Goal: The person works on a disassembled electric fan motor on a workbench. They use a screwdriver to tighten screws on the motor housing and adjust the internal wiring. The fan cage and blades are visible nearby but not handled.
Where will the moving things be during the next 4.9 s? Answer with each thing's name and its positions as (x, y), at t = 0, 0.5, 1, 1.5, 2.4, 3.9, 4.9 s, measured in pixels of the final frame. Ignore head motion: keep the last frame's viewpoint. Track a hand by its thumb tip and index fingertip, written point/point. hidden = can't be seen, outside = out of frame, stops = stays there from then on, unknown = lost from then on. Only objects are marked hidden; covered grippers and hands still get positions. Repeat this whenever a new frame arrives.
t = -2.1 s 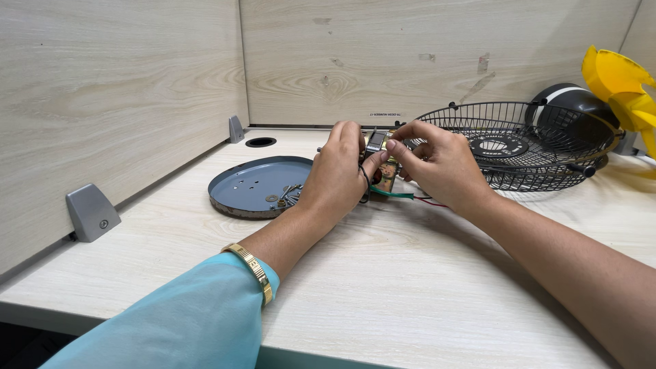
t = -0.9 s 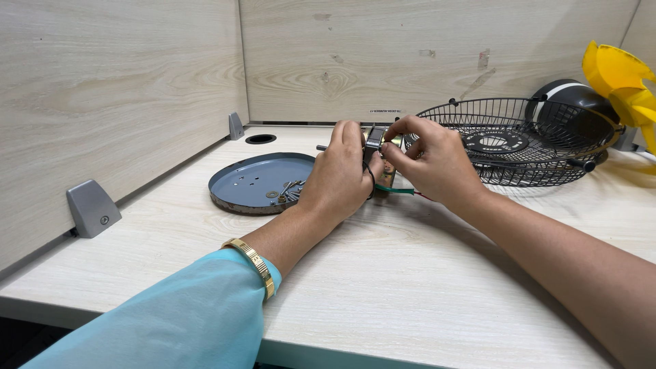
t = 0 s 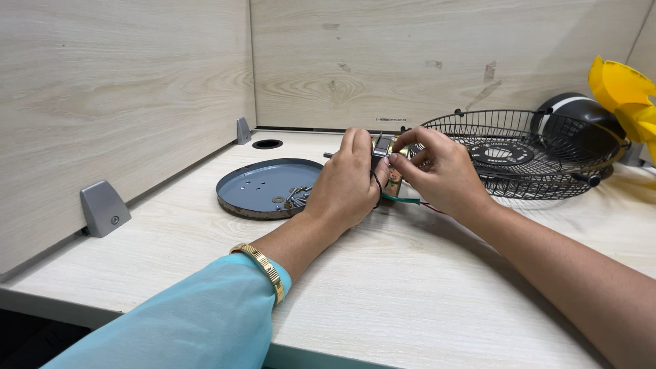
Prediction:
left hand: (387, 159)/(369, 153) (383, 159)/(367, 147) (386, 159)/(374, 147) (389, 159)/(369, 148) (403, 177)/(370, 151) (404, 193)/(372, 152) (410, 189)/(378, 150)
right hand: (390, 157)/(396, 147) (388, 157)/(391, 145) (392, 158)/(397, 147) (396, 153)/(399, 147) (394, 156)/(396, 149) (390, 157)/(395, 153) (402, 139)/(406, 144)

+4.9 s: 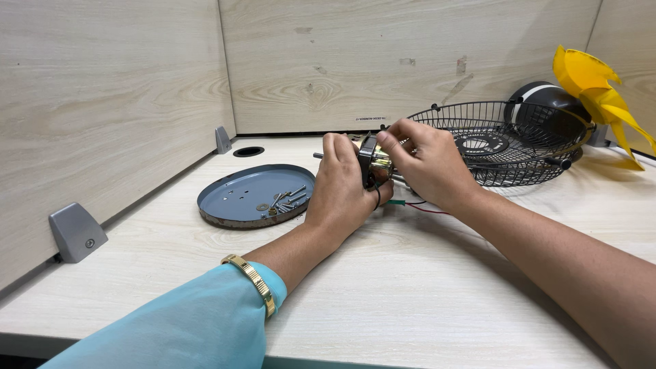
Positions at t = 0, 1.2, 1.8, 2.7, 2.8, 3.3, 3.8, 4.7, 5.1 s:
left hand: (390, 188)/(355, 152) (391, 189)/(357, 150) (397, 180)/(351, 150) (380, 184)/(350, 152) (378, 185)/(349, 153) (387, 186)/(349, 153) (389, 184)/(350, 153) (391, 181)/(354, 151) (382, 176)/(336, 119)
right hand: (378, 139)/(382, 144) (378, 141)/(386, 141) (377, 157)/(382, 150) (374, 154)/(382, 148) (373, 155)/(380, 145) (371, 153)/(371, 143) (368, 153)/(369, 139) (371, 152)/(373, 142) (370, 150)/(374, 137)

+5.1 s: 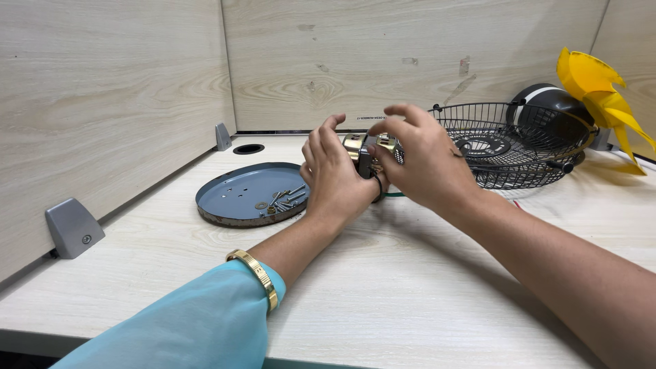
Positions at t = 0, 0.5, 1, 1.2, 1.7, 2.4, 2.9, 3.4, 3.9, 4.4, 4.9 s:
metal fan motor with wires: (366, 161) (370, 164) (369, 170) (366, 168) (356, 164) (360, 167) (350, 157) (354, 158) (360, 159) stops
red and black screwdriver: (475, 200) (475, 200) (430, 193) (431, 181) (450, 127) (436, 89) (428, 157) (433, 153) (437, 156) (444, 163) (448, 162)
left hand: (382, 176)/(337, 118) (389, 195)/(379, 125) (323, 171)/(400, 143) (332, 168)/(405, 151) (356, 178)/(361, 131) (380, 171)/(363, 139) (365, 157)/(337, 122) (366, 161)/(343, 122) (370, 164)/(354, 126) (374, 167)/(357, 125) (371, 169)/(345, 104)
right hand: (371, 149)/(375, 136) (469, 137)/(488, 150) (433, 205)/(452, 197) (421, 193)/(458, 195) (447, 123)/(448, 145) (430, 97)/(428, 120) (411, 162)/(433, 174) (415, 163)/(440, 168) (414, 162)/(439, 175) (432, 162)/(439, 167) (430, 158)/(445, 170)

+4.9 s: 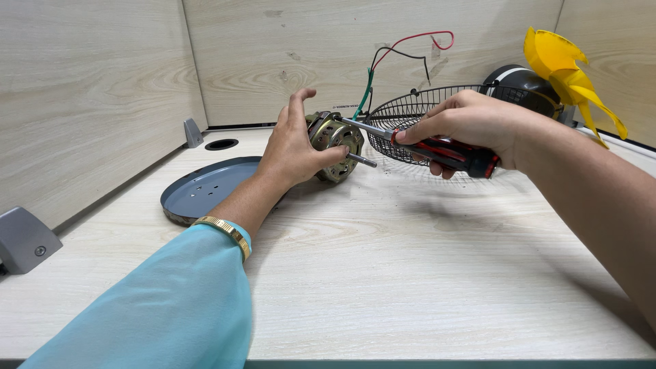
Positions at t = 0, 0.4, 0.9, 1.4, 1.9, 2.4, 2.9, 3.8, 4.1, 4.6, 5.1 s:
metal fan motor with wires: (332, 148) (334, 147) (336, 146) (336, 146) (338, 146) (338, 147) (339, 148) (339, 146) (339, 146) (345, 148) (348, 150)
red and black screwdriver: (415, 142) (419, 146) (422, 155) (424, 156) (425, 155) (424, 157) (424, 154) (424, 161) (423, 158) (433, 165) (440, 146)
left hand: (343, 156)/(312, 92) (345, 160)/(321, 100) (349, 162)/(320, 85) (349, 164)/(328, 107) (347, 165)/(332, 109) (349, 165)/(331, 99) (349, 166)/(336, 111) (348, 166)/(333, 107) (348, 165)/(330, 100) (356, 167)/(344, 110) (357, 168)/(346, 111)
right hand: (398, 140)/(414, 152) (402, 149)/(416, 162) (402, 160)/(414, 169) (393, 160)/(411, 170) (393, 149)/(412, 170) (396, 139)/(403, 171) (393, 128)/(400, 164) (389, 156)/(397, 164) (397, 132)/(396, 157) (396, 133)/(393, 152) (398, 110)/(407, 144)

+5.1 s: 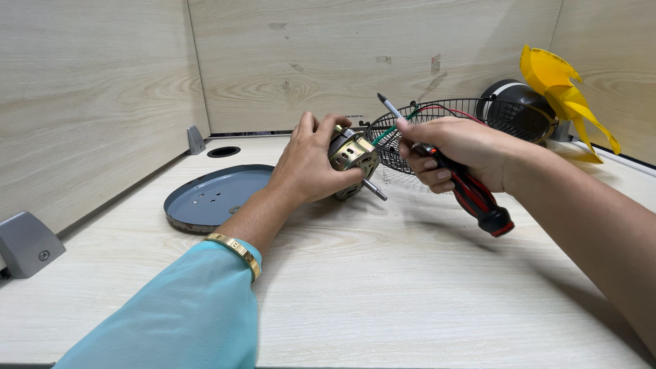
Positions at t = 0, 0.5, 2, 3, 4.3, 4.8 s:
metal fan motor with wires: (348, 161) (348, 160) (322, 158) (325, 158) stops
red and black screwdriver: (439, 161) (408, 130) (395, 144) (401, 160) (397, 164) (401, 170)
left hand: (357, 179)/(347, 123) (362, 174)/(346, 122) (336, 152)/(306, 126) (339, 160)/(311, 120) (342, 163)/(318, 127) (344, 165)/(321, 125)
right hand: (399, 124)/(406, 158) (395, 109)/(384, 114) (384, 155)/(390, 139) (383, 168)/(403, 174) (379, 174)/(402, 183) (384, 158)/(390, 186)

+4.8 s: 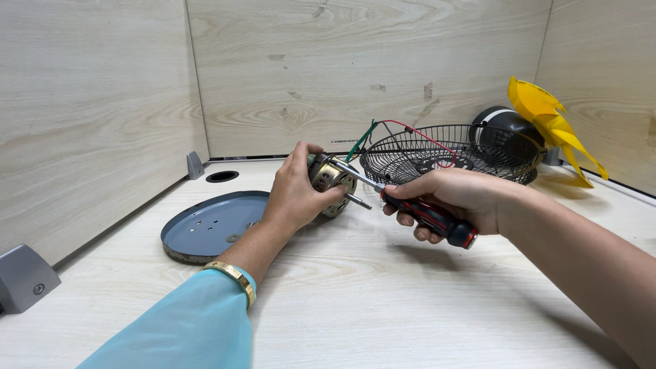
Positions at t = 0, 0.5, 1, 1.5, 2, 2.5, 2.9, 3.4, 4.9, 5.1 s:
red and black screwdriver: (400, 200) (401, 198) (401, 200) (404, 191) (401, 195) (403, 179) (401, 182) (399, 198) (402, 179) (401, 181)
left hand: (344, 192)/(321, 155) (344, 195)/(324, 156) (344, 191)/(318, 148) (343, 191)/(320, 150) (342, 191)/(322, 152) (342, 189)/(305, 146) (340, 197)/(311, 143) (340, 199)/(325, 151) (338, 200)/(322, 150) (337, 204)/(326, 151)
right hand: (383, 188)/(390, 215) (382, 185)/(390, 213) (386, 201)/(396, 218) (388, 196)/(411, 206) (386, 189)/(392, 212) (386, 190)/(405, 187) (384, 190)/(409, 199) (374, 188)/(394, 217) (391, 194)/(407, 190) (388, 196)/(407, 195)

